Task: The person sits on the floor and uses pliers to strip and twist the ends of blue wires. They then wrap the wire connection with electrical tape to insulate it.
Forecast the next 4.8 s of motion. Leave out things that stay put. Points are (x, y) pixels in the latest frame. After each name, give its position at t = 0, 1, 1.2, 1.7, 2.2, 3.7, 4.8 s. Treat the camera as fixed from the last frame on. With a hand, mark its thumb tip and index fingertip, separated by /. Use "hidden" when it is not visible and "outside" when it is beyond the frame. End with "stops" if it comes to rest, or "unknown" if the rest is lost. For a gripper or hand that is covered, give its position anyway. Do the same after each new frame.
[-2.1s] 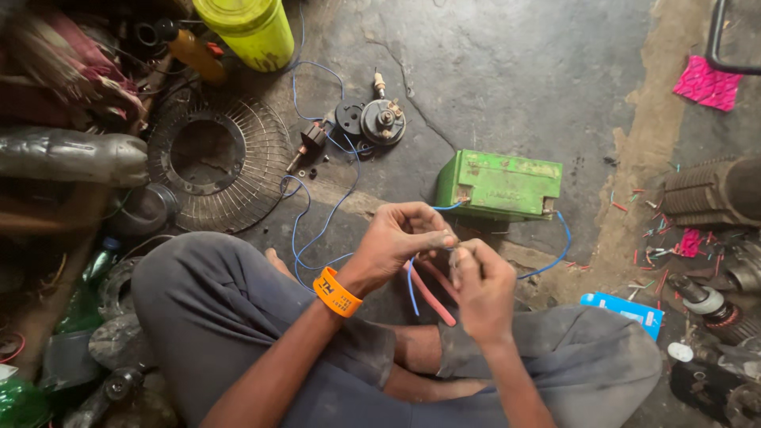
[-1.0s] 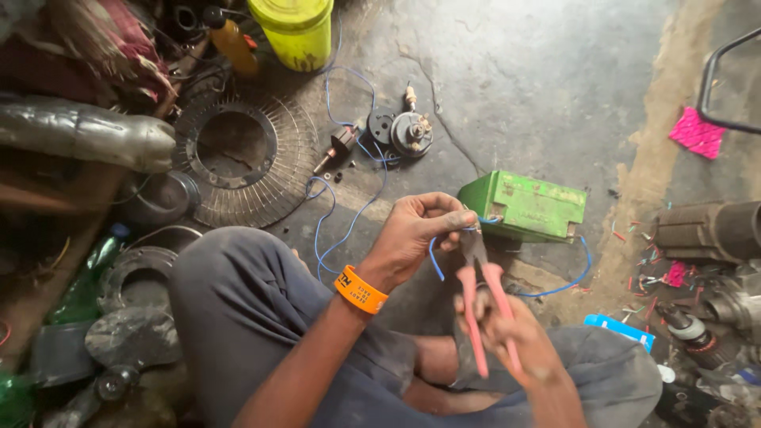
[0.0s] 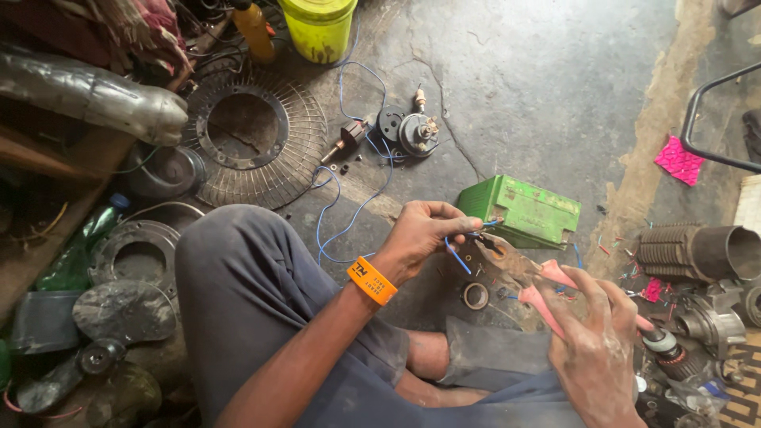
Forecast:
pink-handled pliers: (540, 283) (534, 277) (525, 291) (508, 341) (542, 323) (498, 345) (433, 298)
short blue wire with connector: (454, 252) (454, 245) (459, 251) (451, 275) (440, 276) (442, 289) (422, 287)
left hand: (474, 223)/(469, 224) (474, 218)/(467, 220) (478, 221)/(471, 222) (492, 243)/(489, 240) (485, 234)/(485, 230) (488, 250)/(491, 248) (469, 244)/(465, 244)
right hand: (563, 331)/(542, 285) (555, 323)/(539, 284) (533, 323)/(531, 291) (530, 377)/(503, 358) (534, 358)/(542, 327) (494, 386)/(480, 351) (433, 320)/(434, 283)

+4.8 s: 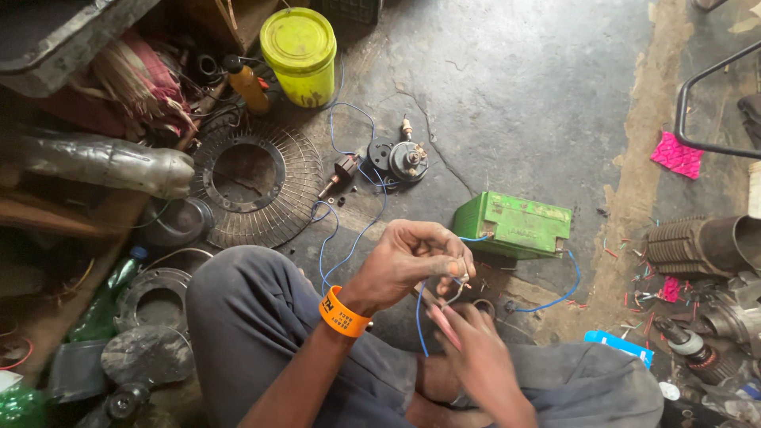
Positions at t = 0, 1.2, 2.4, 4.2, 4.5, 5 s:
pink-handled pliers: (441, 319) (464, 308) stops
short blue wire with connector: (419, 309) (449, 327) (461, 300) hidden (492, 315) (512, 339)
left hand: (457, 265)/(455, 265) (490, 292)/(489, 292) (484, 270)/(479, 269) (475, 248)/(466, 249) (497, 267)/(488, 275) (514, 283)/(513, 285)
right hand: (445, 340)/(442, 304) (490, 315)/(484, 316) (467, 281)/(464, 274) unknown

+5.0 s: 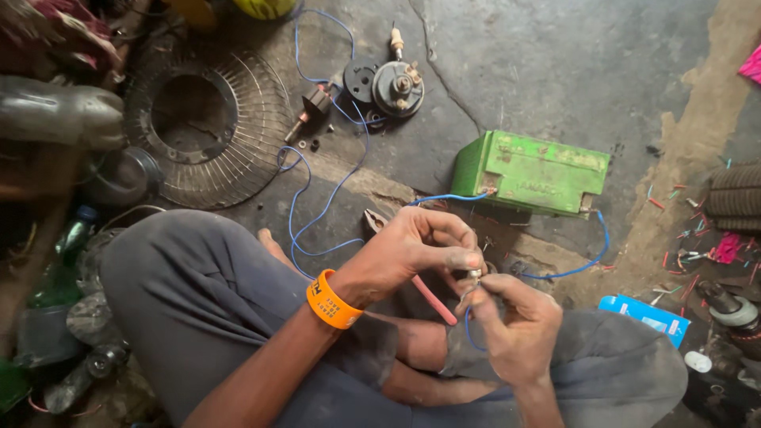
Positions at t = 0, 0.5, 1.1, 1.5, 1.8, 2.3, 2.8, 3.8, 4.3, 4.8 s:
pink-handled pliers: (419, 279) (419, 279) (419, 244) (487, 253) (559, 262) (493, 258) (496, 258) (476, 266) (479, 261) (480, 261)
short blue wire with connector: (467, 321) (462, 318) (477, 220) (455, 158) (461, 195) (448, 238) (475, 242) (477, 243) (482, 239) (485, 239)
left hand: (471, 258)/(472, 259) (465, 254)/(466, 254) (401, 146)/(410, 151) (392, 105)/(394, 100) (399, 127)/(404, 132) (433, 186)/(429, 183) (432, 182)/(429, 184) (439, 193)/(442, 193) stops
right hand: (472, 291)/(470, 285) (475, 284)/(472, 282) (433, 266)/(421, 220) unknown

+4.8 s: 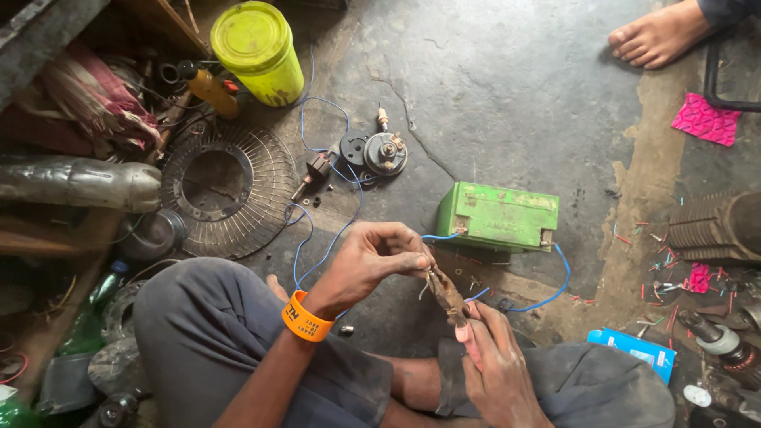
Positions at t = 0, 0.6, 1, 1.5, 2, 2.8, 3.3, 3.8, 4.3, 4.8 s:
pink-handled pliers: (463, 320) (462, 328) (466, 331) (515, 321) (383, 299) (348, 335) stops
short blue wire with connector: (464, 298) (458, 302) (436, 306) (426, 319) (427, 333) (435, 371) (439, 342) (461, 377) (447, 385) (439, 382)
left hand: (421, 260)/(426, 256) (424, 258)/(426, 255) (425, 258)/(432, 252) (373, 229)/(375, 230) (378, 245)/(380, 243) (415, 300)/(414, 292) (422, 310)/(424, 303) (428, 317)/(431, 311) (437, 323)/(445, 317) (437, 333)/(439, 325)
right hand: (472, 351)/(467, 312) (475, 353)/(462, 316) (480, 359)/(464, 330) (512, 329)/(511, 304) (412, 321)/(413, 298) (453, 327)/(441, 320) (447, 340)/(452, 340) (461, 344)/(469, 324) (460, 342)/(488, 332) (462, 344)/(488, 339)

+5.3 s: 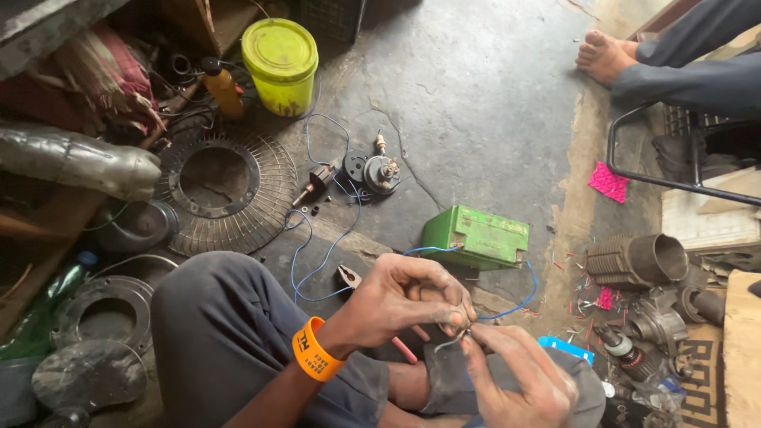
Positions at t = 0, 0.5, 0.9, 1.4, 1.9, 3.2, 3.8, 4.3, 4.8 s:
short blue wire with connector: (466, 342) (478, 326) (438, 248) (468, 268) (482, 279) (504, 303) (522, 320) (534, 326) (536, 338)
roll of black electrical tape: (447, 323) (447, 323) (447, 323) (452, 323) hidden hidden (470, 297) (486, 299) (490, 303)
left hand: (457, 317)/(457, 313) (462, 298)/(463, 299) (391, 214)/(391, 212) (410, 232)/(411, 229) (418, 242)/(420, 238) (437, 258)/(438, 256) (457, 268)/(458, 265) (467, 275)/(464, 272) (470, 280)/(465, 280)
right hand: (467, 338)/(481, 326) (486, 342)/(503, 304) (512, 344)/(513, 330) (444, 342)/(457, 307) outside/(496, 406) outside/(496, 397) (459, 305)/(480, 280) (464, 307)/(497, 279) (471, 320)/(501, 284)

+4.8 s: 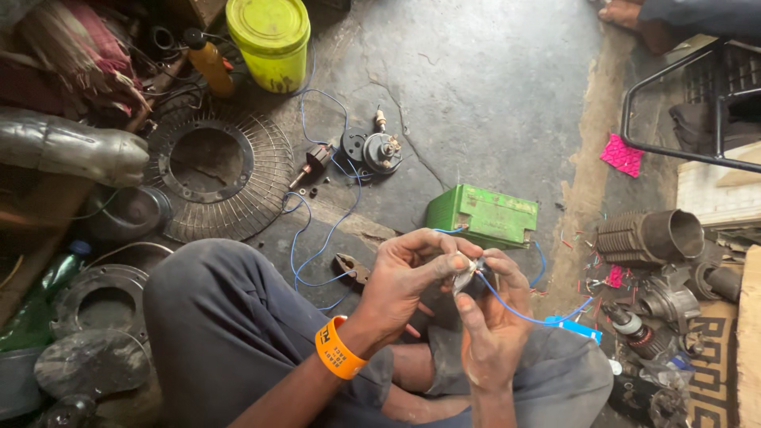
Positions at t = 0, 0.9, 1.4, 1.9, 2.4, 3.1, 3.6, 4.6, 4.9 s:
short blue wire with connector: (527, 316) (504, 326) (499, 319) (501, 321) (502, 325) (549, 329) (542, 302) (489, 290) (493, 290)
roll of black electrical tape: (471, 283) (458, 286) (448, 287) (451, 294) (453, 304) (498, 333) (508, 305) (468, 295) (476, 276)
left hand: (459, 258)/(453, 258) (460, 265)/(457, 263) (458, 264)/(454, 261) (463, 271)/(458, 267) (462, 275)/(456, 275) (474, 304)/(471, 298) (475, 301)/(474, 299) (457, 271)/(455, 273) (463, 278)/(460, 277)
right hand: (460, 299)/(492, 262) (467, 300)/(482, 273) (462, 301)/(472, 270) (471, 309)/(481, 273) (466, 306)/(479, 284) (497, 320)/(505, 311) (500, 303)/(503, 298) (469, 302)/(465, 291) (476, 297)/(476, 279)

